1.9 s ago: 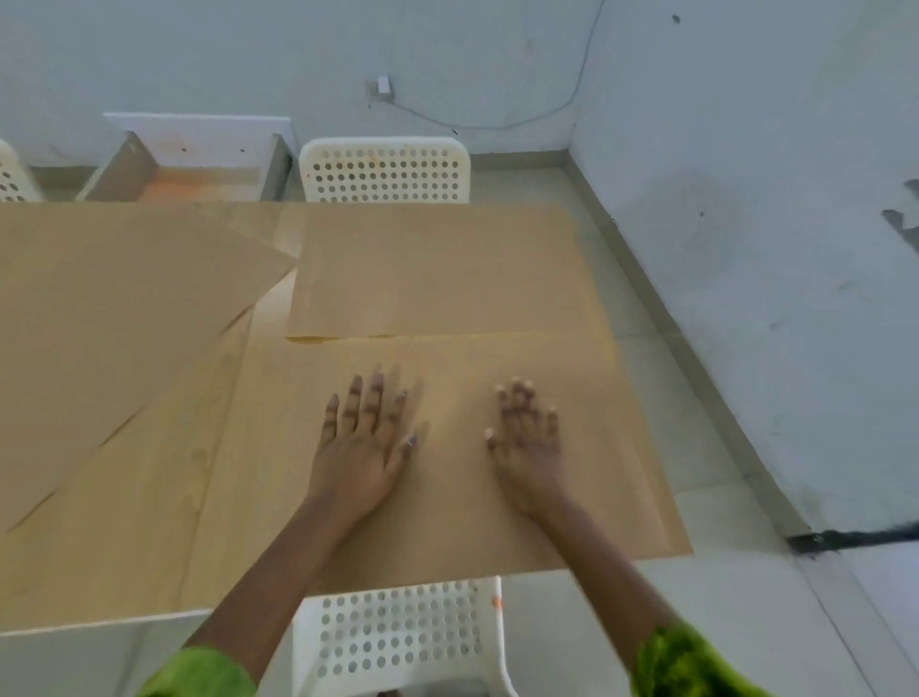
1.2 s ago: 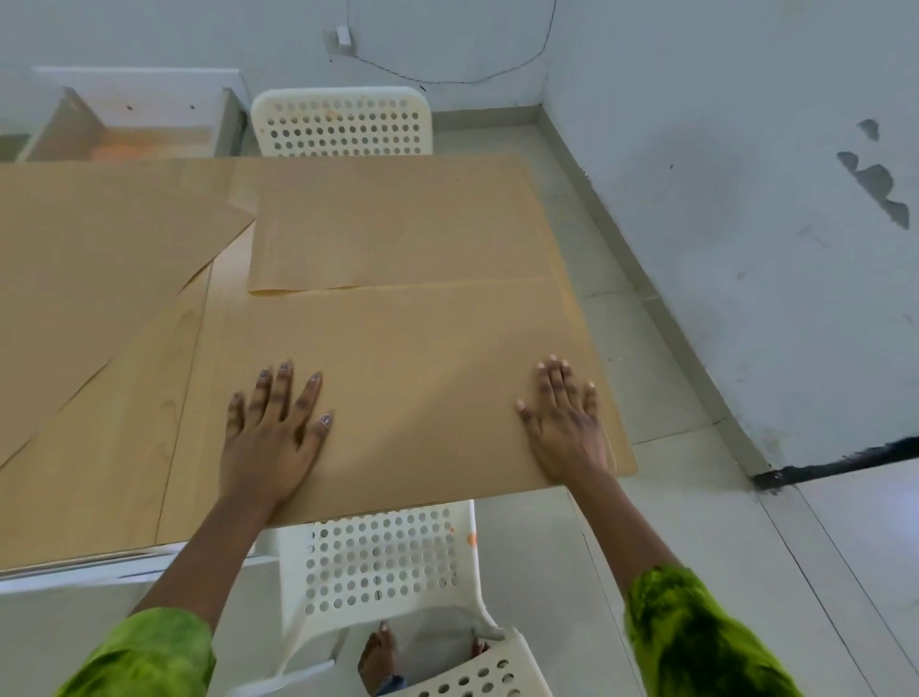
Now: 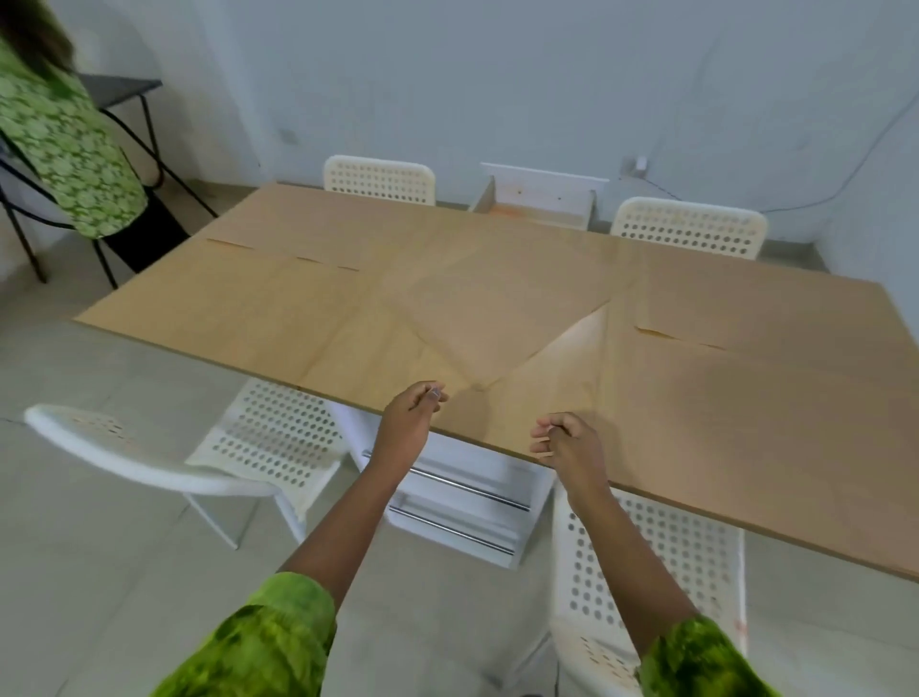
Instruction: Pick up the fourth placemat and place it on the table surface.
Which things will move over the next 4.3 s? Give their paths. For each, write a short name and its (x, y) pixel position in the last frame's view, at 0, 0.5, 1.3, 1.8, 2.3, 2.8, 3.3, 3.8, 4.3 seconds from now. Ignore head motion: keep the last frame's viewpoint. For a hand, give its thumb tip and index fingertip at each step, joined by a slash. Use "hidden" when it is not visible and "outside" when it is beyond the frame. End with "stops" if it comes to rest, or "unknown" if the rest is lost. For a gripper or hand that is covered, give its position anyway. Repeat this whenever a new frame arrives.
tan rectangular placemat: (510, 297) (510, 297) (509, 297) (437, 272) (298, 297) (252, 319) (232, 315) (237, 308) (238, 310)
left hand: (433, 391)/(448, 390) (406, 324)/(409, 324) (448, 301)/(453, 296) (338, 245)/(347, 231) (174, 263)/(183, 260) (134, 300)/(139, 287) (114, 301)/(124, 284) (132, 300)/(146, 282) (147, 293)/(156, 279)
right hand: (555, 433)/(537, 427) (496, 338)/(486, 336) (522, 312)/(515, 317) (542, 273)/(561, 271) (408, 304)/(407, 306) (341, 326)/(333, 328) (300, 325)/(316, 325) (301, 327)/(322, 324) (298, 327)/(324, 328)

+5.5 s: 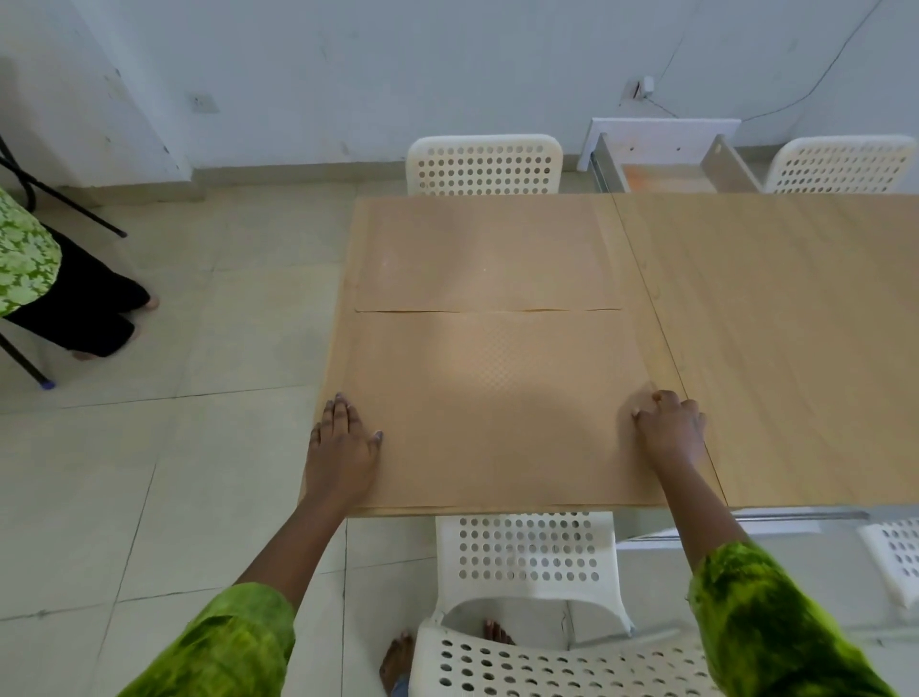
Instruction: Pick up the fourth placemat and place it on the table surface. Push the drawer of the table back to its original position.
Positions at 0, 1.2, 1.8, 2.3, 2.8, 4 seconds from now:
left hand: (375, 427)/(345, 398) (424, 355)/(416, 325) (484, 436)/(475, 408) (405, 413)/(386, 382) (377, 413)/(363, 376) (109, 272)/(128, 272)
right hand: (643, 410)/(661, 396) (578, 338)/(599, 313) (501, 433)/(519, 400) (608, 422)/(630, 390) (606, 419)/(631, 389) (250, 299)/(231, 289)

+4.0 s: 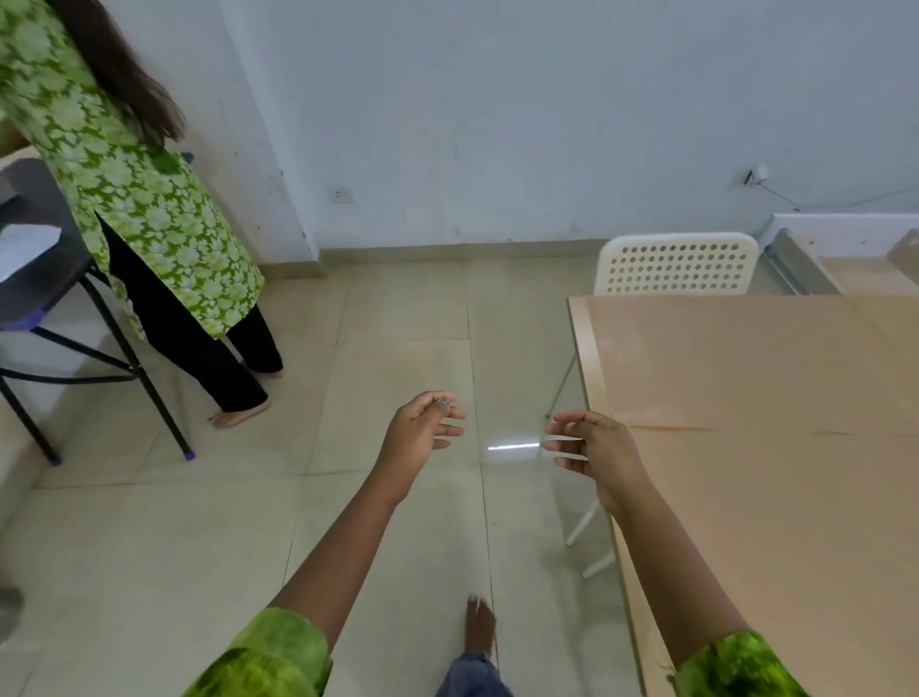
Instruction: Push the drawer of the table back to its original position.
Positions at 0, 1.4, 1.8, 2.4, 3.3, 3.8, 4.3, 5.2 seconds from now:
white table drawer: (854, 262) (854, 262) (854, 262) (854, 262) (877, 259) (890, 290) (908, 334) (913, 364)
left hand: (442, 401)/(458, 400) (563, 142)/(569, 149) (610, 114)/(616, 122) (724, 111)/(728, 113) (893, 182)/(889, 204) outside outside outside
right hand: (571, 430)/(554, 419) (623, 190)/(618, 180) (658, 163)/(654, 153) (754, 155)/(756, 145) (819, 201)/(814, 198) (850, 217)/(837, 237) (882, 258)/(870, 279) outside/(913, 314)

